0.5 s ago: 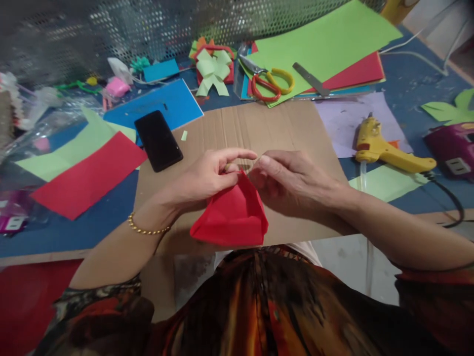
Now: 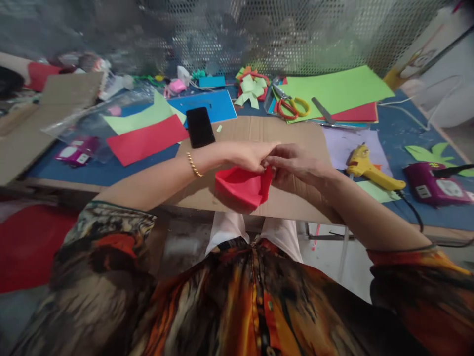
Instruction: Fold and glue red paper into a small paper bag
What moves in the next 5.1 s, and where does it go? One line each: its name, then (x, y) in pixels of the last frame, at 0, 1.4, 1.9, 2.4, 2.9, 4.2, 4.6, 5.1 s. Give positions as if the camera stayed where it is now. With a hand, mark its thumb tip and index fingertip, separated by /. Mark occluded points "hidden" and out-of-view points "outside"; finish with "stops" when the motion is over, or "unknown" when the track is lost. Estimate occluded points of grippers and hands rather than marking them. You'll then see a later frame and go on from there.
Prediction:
folded red paper bag: (243, 186) (248, 196) (254, 192) (252, 183) (246, 184) (244, 187) stops
left hand: (263, 171)/(286, 153) (242, 163)/(251, 169) unknown
right hand: (259, 160)/(262, 164) (261, 183)/(253, 185) (278, 182)/(264, 190) (265, 189)/(271, 194) (269, 180)/(270, 185) (262, 183)/(261, 186) (265, 188)/(263, 192) (263, 183)/(264, 189)

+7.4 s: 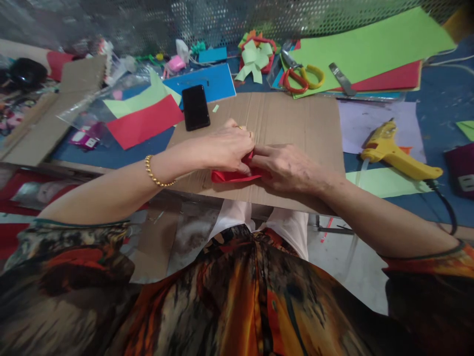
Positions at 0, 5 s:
folded red paper bag: (237, 174) (241, 164)
right hand: (256, 173)/(246, 169) (270, 176)/(277, 185)

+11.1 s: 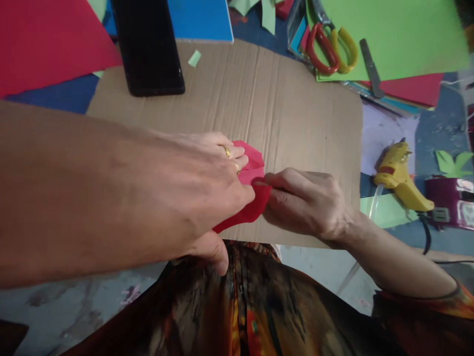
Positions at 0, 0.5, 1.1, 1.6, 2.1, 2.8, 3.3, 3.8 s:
folded red paper bag: (248, 188) (238, 181) (239, 181) (240, 174) (242, 173) stops
right hand: (263, 196)/(259, 197) (266, 194)/(260, 197) (267, 202)/(255, 202) (256, 204)/(253, 204) (259, 201)/(255, 198) (263, 201)/(255, 198) (257, 197)/(248, 195) (262, 196)/(255, 194)

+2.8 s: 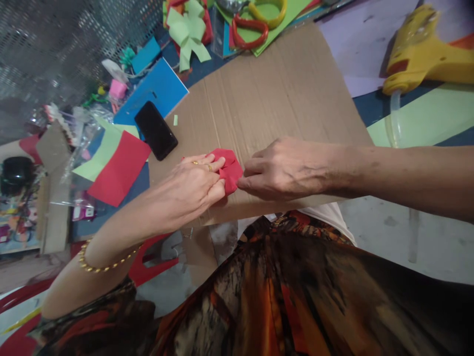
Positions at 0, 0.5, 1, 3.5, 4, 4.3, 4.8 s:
folded red paper bag: (228, 171) (228, 170) (227, 170) (218, 187) stops
left hand: (226, 184)/(214, 202) (223, 185)/(217, 198) (225, 185)/(217, 201) (225, 176)/(225, 181) (227, 179)/(215, 179) (230, 175)/(220, 177) (229, 170)/(223, 178)

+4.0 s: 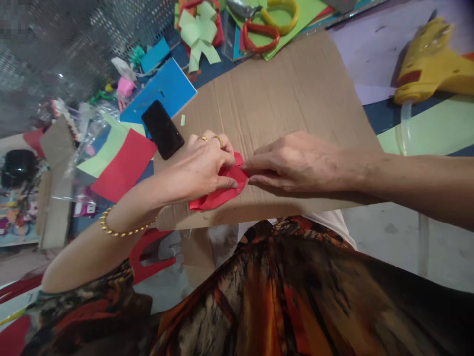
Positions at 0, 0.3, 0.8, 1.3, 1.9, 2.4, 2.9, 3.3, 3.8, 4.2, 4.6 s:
folded red paper bag: (224, 188) (224, 188) (225, 188) (222, 193) (222, 192) (221, 190) (212, 184) (222, 187) (223, 202) (238, 190) (245, 160)
left hand: (232, 180)/(221, 181) (236, 176)/(226, 178) (235, 171)/(228, 179) (238, 168)/(238, 180) (239, 181)/(227, 181) (240, 177)/(228, 177) (231, 148)/(229, 161) (224, 161)/(231, 160) (221, 185)/(222, 182) (232, 166)/(235, 152) (231, 136)/(237, 129)
right hand: (251, 175)/(253, 179) (247, 168)/(250, 170) (251, 179)/(253, 183) unknown

